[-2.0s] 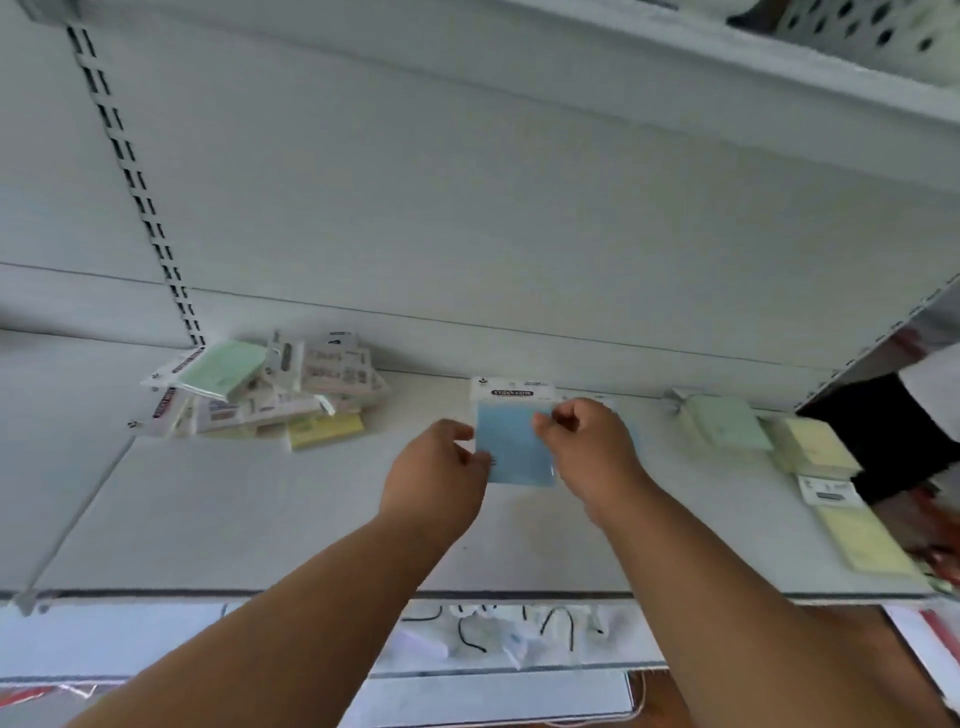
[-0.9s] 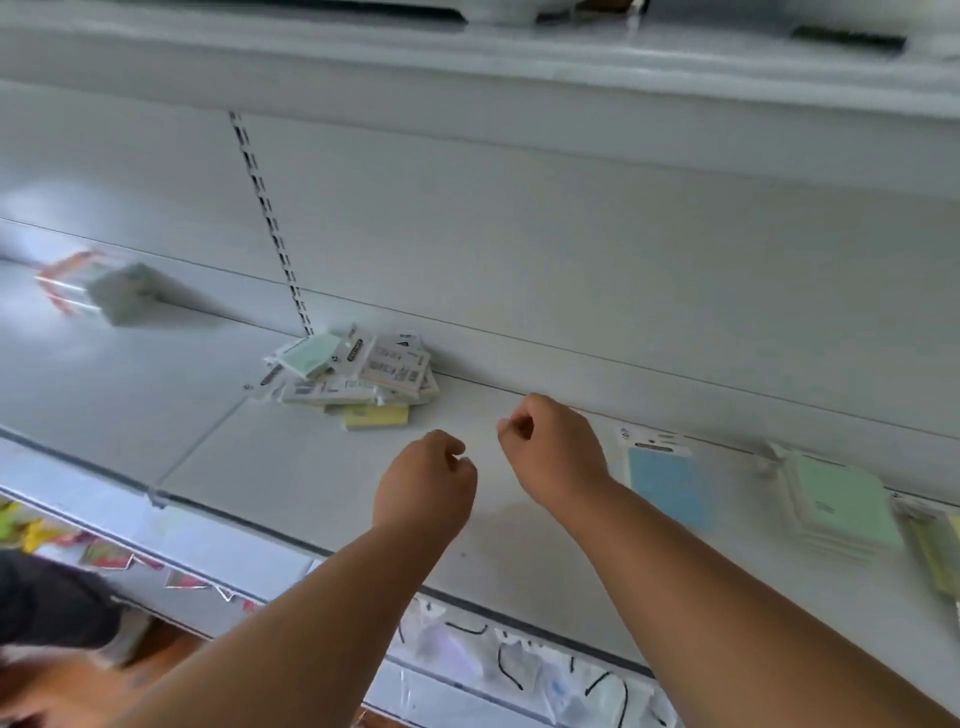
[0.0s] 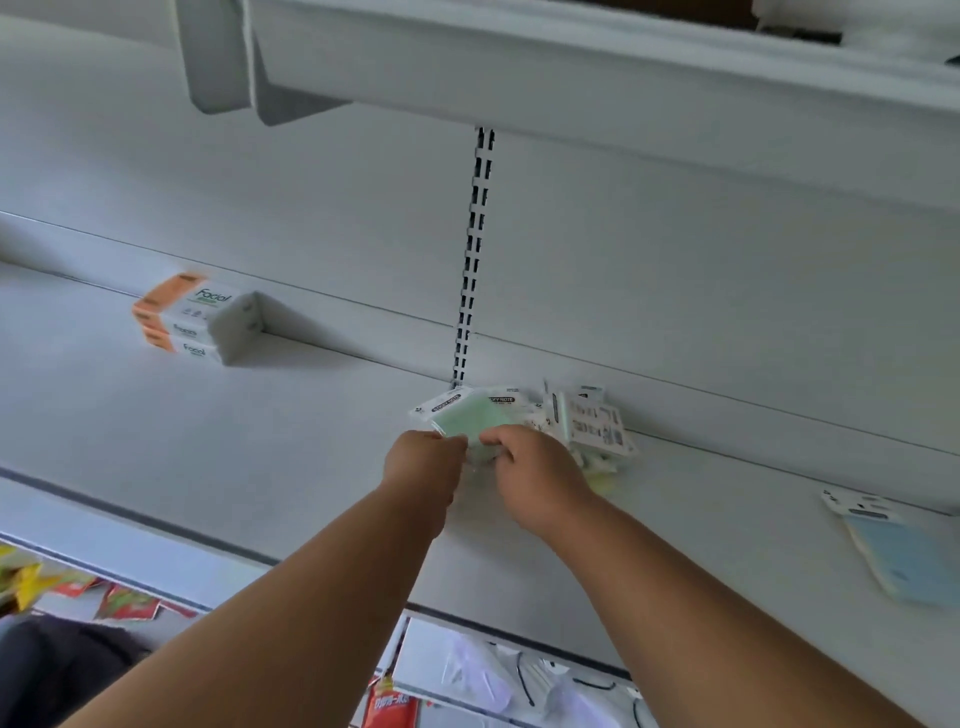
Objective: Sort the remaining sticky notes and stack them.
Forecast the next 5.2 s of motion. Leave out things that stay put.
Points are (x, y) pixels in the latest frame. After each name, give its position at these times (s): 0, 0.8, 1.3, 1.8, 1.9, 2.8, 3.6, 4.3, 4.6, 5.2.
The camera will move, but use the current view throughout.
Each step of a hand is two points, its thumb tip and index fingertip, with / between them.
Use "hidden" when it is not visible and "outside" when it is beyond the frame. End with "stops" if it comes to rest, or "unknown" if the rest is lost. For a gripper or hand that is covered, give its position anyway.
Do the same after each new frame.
green sticky note pack: (471, 417) outside outside outside outside outside outside hidden hidden hidden
green sticky note pack: (588, 423) (588, 423) (588, 423) (588, 423) (588, 423) (569, 411) (749, 531) outside outside outside
left hand: (463, 449)/(460, 458) (941, 678)/(943, 639) outside outside outside (542, 504)/(535, 479) (720, 566)/(712, 567) outside outside (650, 547)/(631, 542)
right hand: (502, 448)/(481, 429) outside outside outside outside (595, 463)/(591, 428) (792, 525)/(802, 544) outside outside (676, 521)/(687, 517)

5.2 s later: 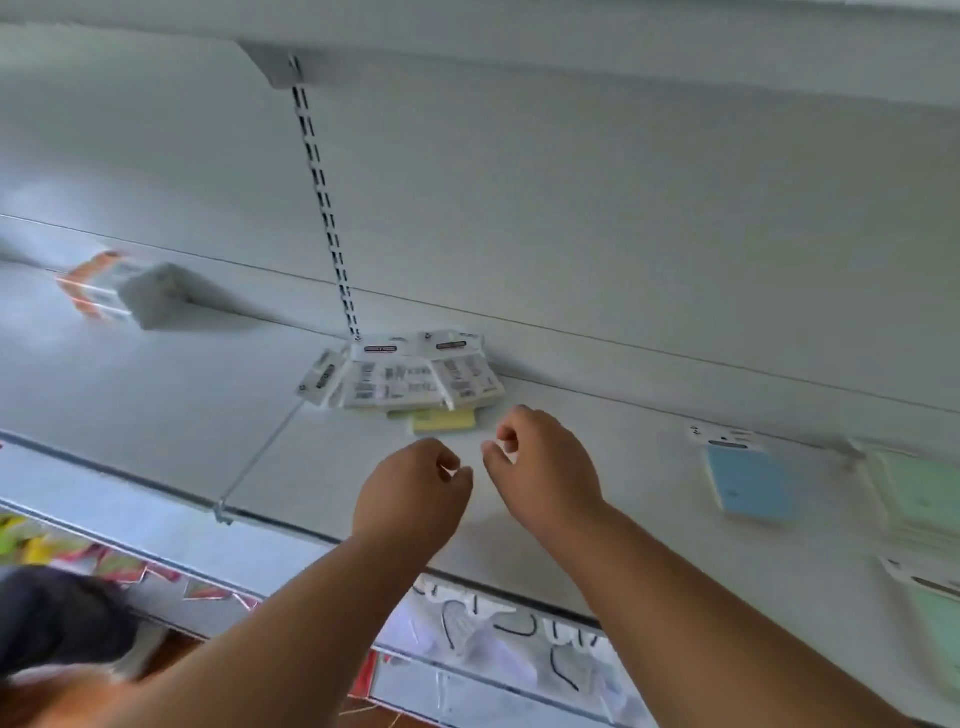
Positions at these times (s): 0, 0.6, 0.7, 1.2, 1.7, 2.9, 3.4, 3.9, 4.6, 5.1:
blue sticky note pack: (462, 371) (491, 370) (489, 388) (721, 498) (740, 467) stops
green sticky note pack: (415, 381) (415, 381) (415, 381) (415, 381) (415, 381) (416, 364) (486, 408) (871, 581) outside outside
left hand: (463, 460)/(455, 460) (432, 424)/(442, 409) (457, 420)/(467, 414) (695, 513)/(696, 520) (731, 467)/(699, 456) (357, 414)/(347, 351) (452, 429)/(433, 409) (851, 613)/(830, 619) (858, 611)/(821, 606) (375, 435)/(374, 430)
right hand: (486, 437)/(503, 435) (518, 384)/(507, 380) (522, 407)/(509, 402) (759, 488)/(768, 518) (783, 459)/(790, 458) (414, 374)/(420, 368) (521, 410)/(522, 431) (935, 576)/(952, 612) (885, 563)/(905, 575) (429, 409)/(444, 394)

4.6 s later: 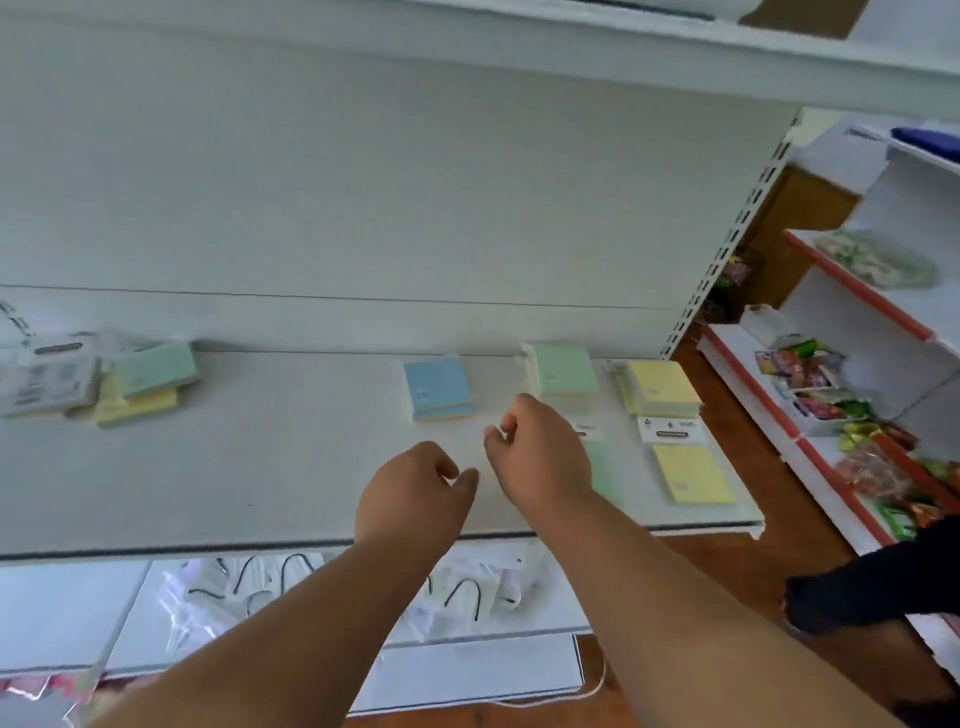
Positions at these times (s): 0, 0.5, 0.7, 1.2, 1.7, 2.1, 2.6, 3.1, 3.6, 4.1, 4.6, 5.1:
green sticky note pack: (153, 368) (153, 368) (159, 364) (128, 382) (444, 442) (574, 450) (575, 462) stops
yellow sticky note pack: (51, 375) (51, 375) (51, 375) (51, 375) (51, 375) (51, 375) (51, 375) (51, 375) (33, 369) (20, 386) (313, 396) (518, 416)
left hand: (471, 462)/(454, 468) (13, 434)/(16, 430) (9, 426)/(13, 418) (76, 396)/(87, 407) (396, 454)/(396, 450) (544, 457)/(535, 460) (431, 449)/(422, 450) outside outside/(10, 391) outside/(40, 395) (300, 440)/(307, 447) (498, 443)/(496, 444)
right hand: (494, 422)/(508, 427) (93, 395)/(119, 377) (108, 391)/(156, 365) (122, 364)/(151, 361) (464, 418)/(469, 435) (599, 426)/(613, 417) (473, 400)/(486, 394) (63, 392)/(71, 395) (63, 381)/(94, 385) (79, 400)/(33, 409) (354, 381)/(357, 398) (534, 392)/(538, 400)

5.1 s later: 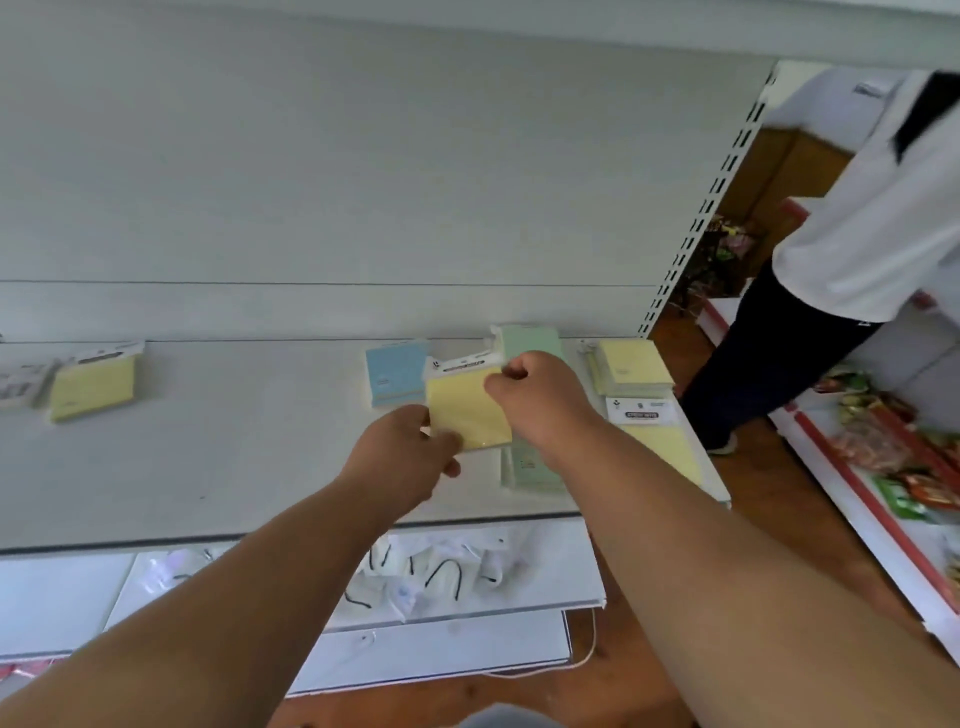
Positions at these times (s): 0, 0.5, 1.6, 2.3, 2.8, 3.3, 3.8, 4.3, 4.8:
yellow sticky note pack: (466, 404) (686, 448) hidden (362, 437) hidden hidden hidden hidden hidden
yellow sticky note pack: (93, 383) (93, 383) (93, 383) (166, 371) (561, 429) (656, 454) (678, 458) stops
blue sticky note pack: (21, 384) (21, 384) (21, 384) (21, 384) (21, 384) (21, 384) (21, 384) (21, 384) (44, 389)
left hand: (452, 432)/(452, 432) (635, 455)/(632, 451) (24, 408)/(30, 394) (91, 412)/(93, 393) (519, 457)/(516, 445) (645, 473)/(633, 458) (536, 445)/(521, 428) (26, 452)/(24, 439) outside
right hand: (490, 378)/(495, 386) (681, 431)/(710, 450) (90, 373)/(113, 376) (147, 379)/(153, 384) (579, 416)/(590, 445) (679, 439)/(707, 459) (572, 404)/(589, 408) (81, 420)/(96, 421) (26, 392)/(29, 373)

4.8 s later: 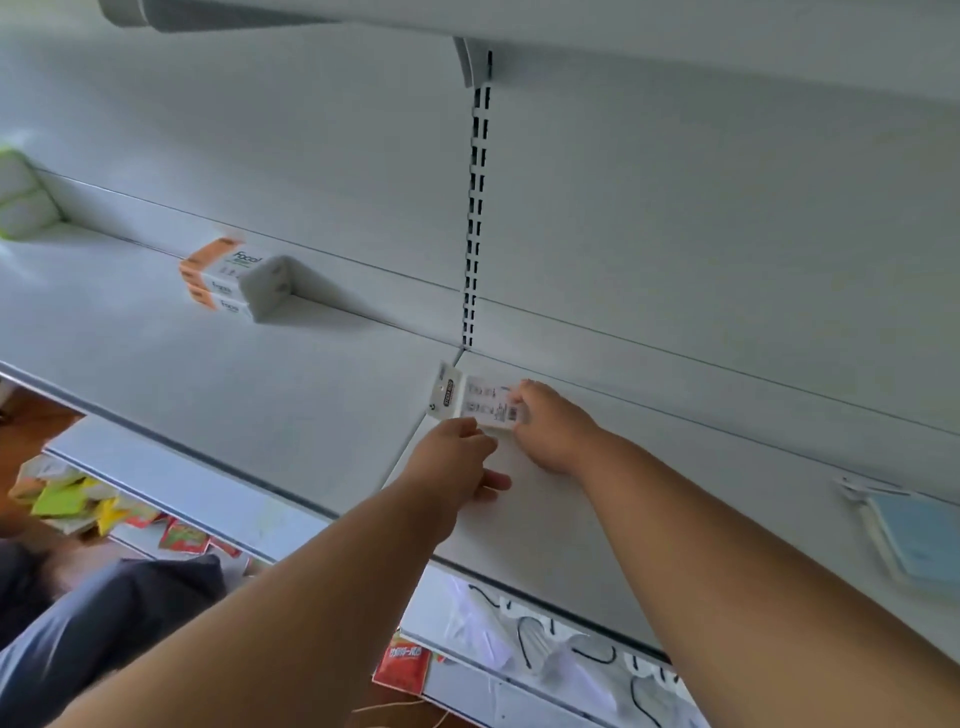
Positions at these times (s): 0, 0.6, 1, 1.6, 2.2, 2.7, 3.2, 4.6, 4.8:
blue sticky note pack: (915, 536) (915, 536) (915, 536) (915, 536) (915, 536) (910, 517) (869, 486) (616, 456) (609, 450)
blue sticky note pack: (480, 399) (514, 408) (654, 488) outside outside stops
left hand: (490, 440)/(477, 420) (511, 408)/(519, 425) (630, 505)/(637, 517) (945, 690)/(902, 662) (925, 642)/(896, 640) (883, 548)/(903, 549) (853, 498)/(874, 486) (575, 463)/(592, 424) (565, 447)/(579, 441)
right hand: (522, 421)/(512, 397) (528, 447)/(514, 439) (686, 483)/(695, 503) outside outside (922, 541)/(957, 537) (897, 513)/(897, 513) (633, 485)/(638, 457) (633, 472)/(630, 461)

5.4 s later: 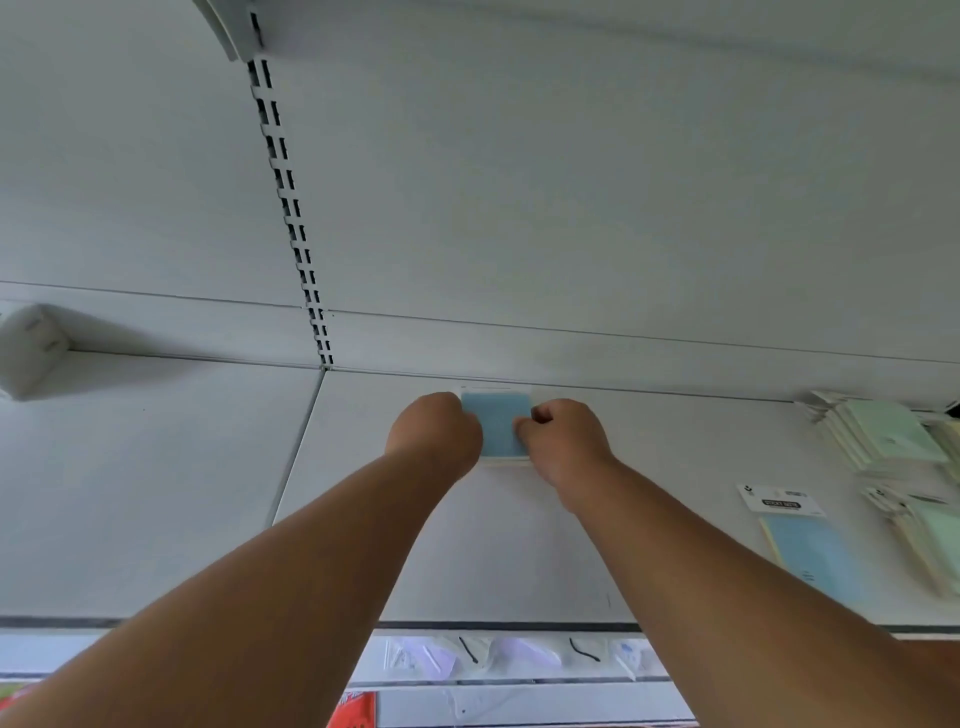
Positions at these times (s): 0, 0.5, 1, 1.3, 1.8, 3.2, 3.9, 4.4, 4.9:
blue sticky note pack: (807, 546) (807, 546) (807, 546) (807, 546) (807, 546) (611, 515) (520, 535) (515, 549) (509, 553)
left hand: (456, 414)/(454, 429) (469, 467)/(447, 431) (475, 449)/(459, 441) (476, 449)/(458, 441) (471, 473)/(446, 461) (585, 554)/(575, 511) (476, 544)/(468, 526) (467, 588)/(458, 587) (464, 561)/(446, 572)
right hand: (519, 419)/(524, 441) (526, 452)/(543, 454) (528, 457)/(546, 461) (529, 455)/(546, 460) (565, 469)/(568, 466) (642, 515)/(640, 493) (551, 542)/(566, 529) (564, 576)/(583, 597) (554, 571)/(571, 595)

